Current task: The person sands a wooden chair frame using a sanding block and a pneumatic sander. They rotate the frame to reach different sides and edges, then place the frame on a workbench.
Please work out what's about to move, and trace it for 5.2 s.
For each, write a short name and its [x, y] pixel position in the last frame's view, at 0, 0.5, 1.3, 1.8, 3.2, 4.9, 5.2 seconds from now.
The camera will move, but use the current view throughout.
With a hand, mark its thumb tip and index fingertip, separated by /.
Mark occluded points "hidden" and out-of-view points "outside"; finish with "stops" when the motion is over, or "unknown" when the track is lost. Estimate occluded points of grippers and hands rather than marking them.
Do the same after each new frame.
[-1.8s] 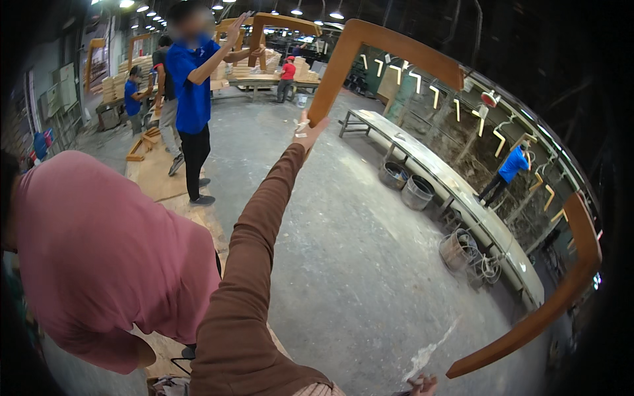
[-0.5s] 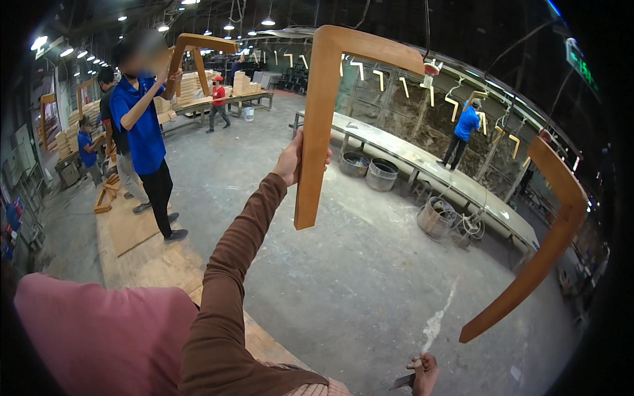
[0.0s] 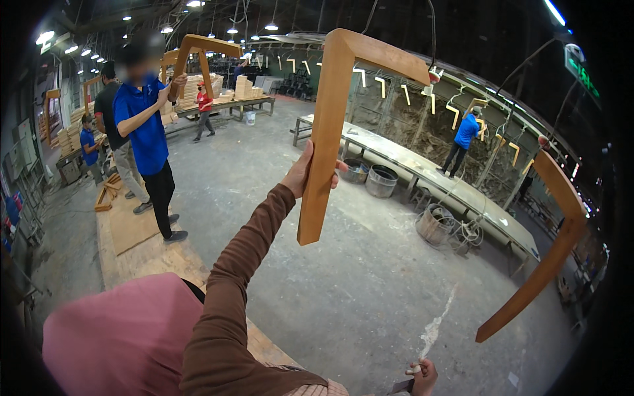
L-shaped wooden chair frame: [332, 99] [362, 111] [370, 98] [382, 109] [421, 137] [451, 161] [453, 160]
folded sandpaper pad: [403, 386] [406, 392] [399, 393] outside [380, 305] [366, 274] hidden
left hand: [304, 137]/[339, 152] [354, 158]/[349, 152] [357, 168]/[338, 149] [363, 201]/[346, 184] [359, 286]/[374, 273] [359, 288]/[372, 267] [360, 285]/[368, 263]
right hand: [415, 366]/[419, 360] [418, 371]/[418, 368] [410, 375]/[411, 369] [409, 387]/[411, 380] [395, 278]/[402, 252] [354, 256]/[374, 237] [351, 253]/[371, 231]

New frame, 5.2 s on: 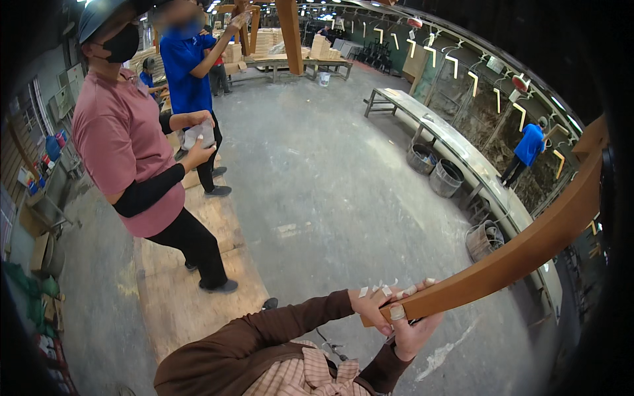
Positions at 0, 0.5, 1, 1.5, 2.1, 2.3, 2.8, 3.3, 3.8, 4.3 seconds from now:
L-shaped wooden chair frame: [555, 228] [552, 251] [546, 254] [529, 281] [532, 288] [533, 291] [531, 305] [524, 322] [519, 336] [526, 328]
left hand: [387, 336]/[408, 307] [387, 344]/[416, 313] [385, 343]/[408, 310] [200, 272]/[340, 140] [313, 318]/[322, 305] [312, 303]/[317, 293] [286, 311]/[284, 311] [248, 321]/[245, 320] [258, 317]/[256, 318] [257, 317]/[256, 318]
right hand: [392, 308]/[428, 282] [391, 317]/[429, 291] [394, 316]/[432, 289] [426, 315]/[454, 293] [427, 322]/[454, 299] [432, 323]/[457, 301] [439, 328]/[461, 307] [447, 339]/[469, 316] [443, 353]/[464, 329] [448, 344]/[467, 322]

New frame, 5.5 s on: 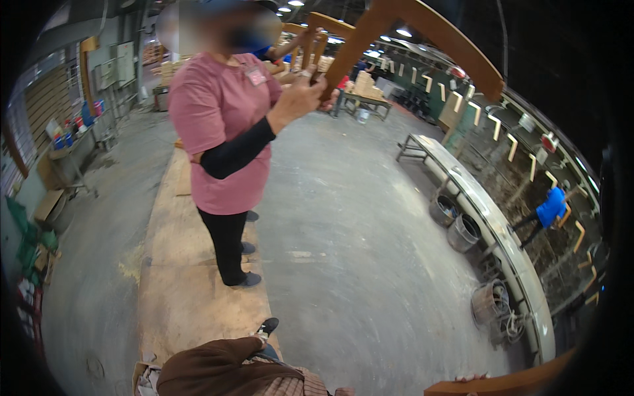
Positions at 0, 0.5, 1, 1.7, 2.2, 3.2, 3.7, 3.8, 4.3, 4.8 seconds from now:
folded sandpaper pad: hidden hidden hidden [351, 314] [330, 309] [403, 337] [418, 357] [418, 360] [410, 349] [403, 351]
left hand: [264, 345]/[263, 344] [275, 337]/[273, 335] [329, 325]/[330, 318] [353, 311]/[357, 300] [342, 307]/[349, 297] [332, 335]/[337, 331] [349, 346]/[355, 343] stops
right hand: [473, 395]/[483, 377] [425, 349]/[433, 344] [388, 333]/[395, 325] [370, 315]/[379, 302] [353, 329]/[355, 317] [404, 348]/[409, 332] [419, 369]/[426, 357] [419, 371]/[424, 359] [414, 360]/[412, 350] [409, 361]/[407, 351]

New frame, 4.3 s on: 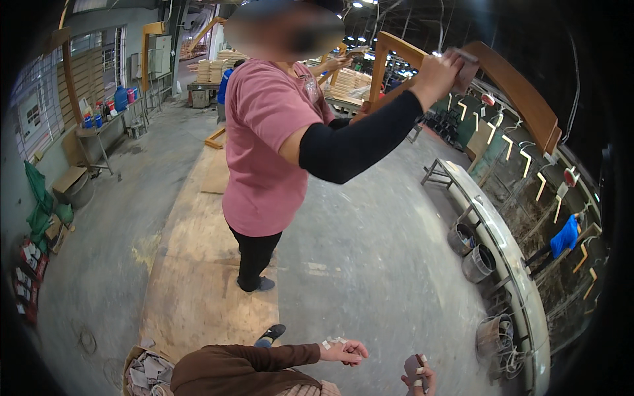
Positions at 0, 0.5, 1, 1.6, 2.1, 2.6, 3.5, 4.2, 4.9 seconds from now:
L-shaped wooden chair frame: [451, 64] [451, 64] [451, 64] [451, 64] [451, 64] [451, 64] [451, 64] [574, 247] [564, 252]
folded sandpaper pad: [415, 369] [409, 370] [403, 369] [397, 370] [394, 368] [396, 373] [399, 372] [420, 393] hidden
left hand: [359, 359]/[364, 357] [358, 360]/[363, 359] [357, 357]/[362, 355] [358, 354]/[363, 351] [356, 351]/[361, 349] [363, 344]/[369, 341] [411, 140]/[407, 114] [520, 263]/[524, 257] [519, 297]/[514, 296]
right hand: [418, 380]/[417, 370] [413, 379]/[412, 370] [408, 378]/[405, 370] [399, 381]/[397, 371] [395, 380]/[393, 371] [394, 383]/[394, 375] [393, 377]/[393, 367] outside/[421, 391] unknown

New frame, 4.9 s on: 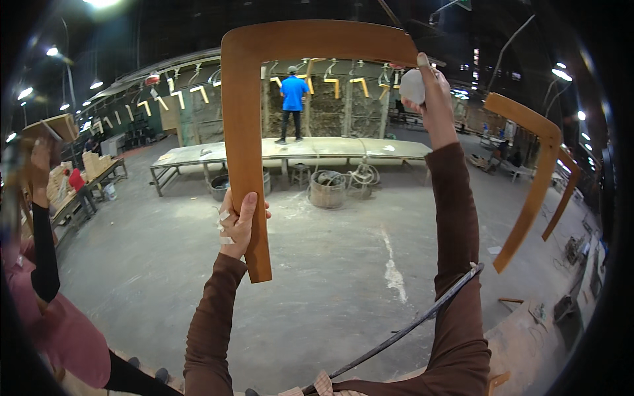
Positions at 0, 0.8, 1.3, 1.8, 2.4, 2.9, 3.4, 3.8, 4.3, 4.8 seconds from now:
L-shaped wooden chair frame: [242, 119] [216, 121] [263, 138] [323, 136] [344, 121] [351, 124] [372, 125] [372, 126] [385, 123] [382, 123]
folded sandpaper pad: [412, 87] [318, 79] [400, 87] [465, 94] [526, 132] [502, 125] [493, 129] [504, 131] [457, 150] [442, 216]
left hand: [252, 191]/[253, 192] [219, 203]/[220, 201] [245, 188]/[258, 197] [321, 183]/[331, 192] [357, 193]/[360, 190] [363, 197]/[366, 190] [372, 197]/[374, 191] [372, 196]/[373, 191] [383, 199]/[377, 191] [380, 194]/[368, 188]
right hand: [419, 57]/[415, 69] [327, 49]/[331, 54] [418, 58]/[414, 63] [480, 62]/[475, 69] [528, 126]/[545, 93] [501, 131]/[523, 80] [496, 137]/[504, 84] [505, 139]/[521, 92] [458, 152]/[458, 112] [446, 219]/[446, 200]

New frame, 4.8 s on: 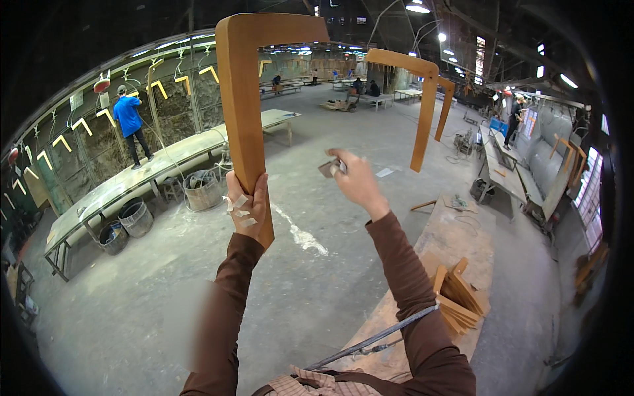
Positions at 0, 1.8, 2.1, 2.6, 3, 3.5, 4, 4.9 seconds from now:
L-shaped wooden chair frame: [428, 99] [354, 96] [359, 85] [367, 94] stops
folded sandpaper pad: [332, 167] [338, 153] [342, 142] hidden hidden hidden hidden [288, 335]
air blow gun with hose: [369, 350] [369, 350] [369, 350] [354, 328] [328, 324] [307, 320] [265, 287] [221, 355]
left hand: [263, 175]/[249, 173] [327, 266]/[326, 249] [348, 290]/[352, 287] [365, 292]/[377, 297] [336, 305]/[344, 306] [315, 360]/[324, 355] [261, 382]/[253, 373] [237, 360]/[234, 353]
right hand: [337, 168]/[329, 152] [362, 146]/[350, 130] [372, 136]/[357, 124] [375, 215]/[366, 214] [330, 322]/[327, 332] [300, 287]/[292, 297] [262, 292]/[259, 292] [282, 326]/[261, 341]

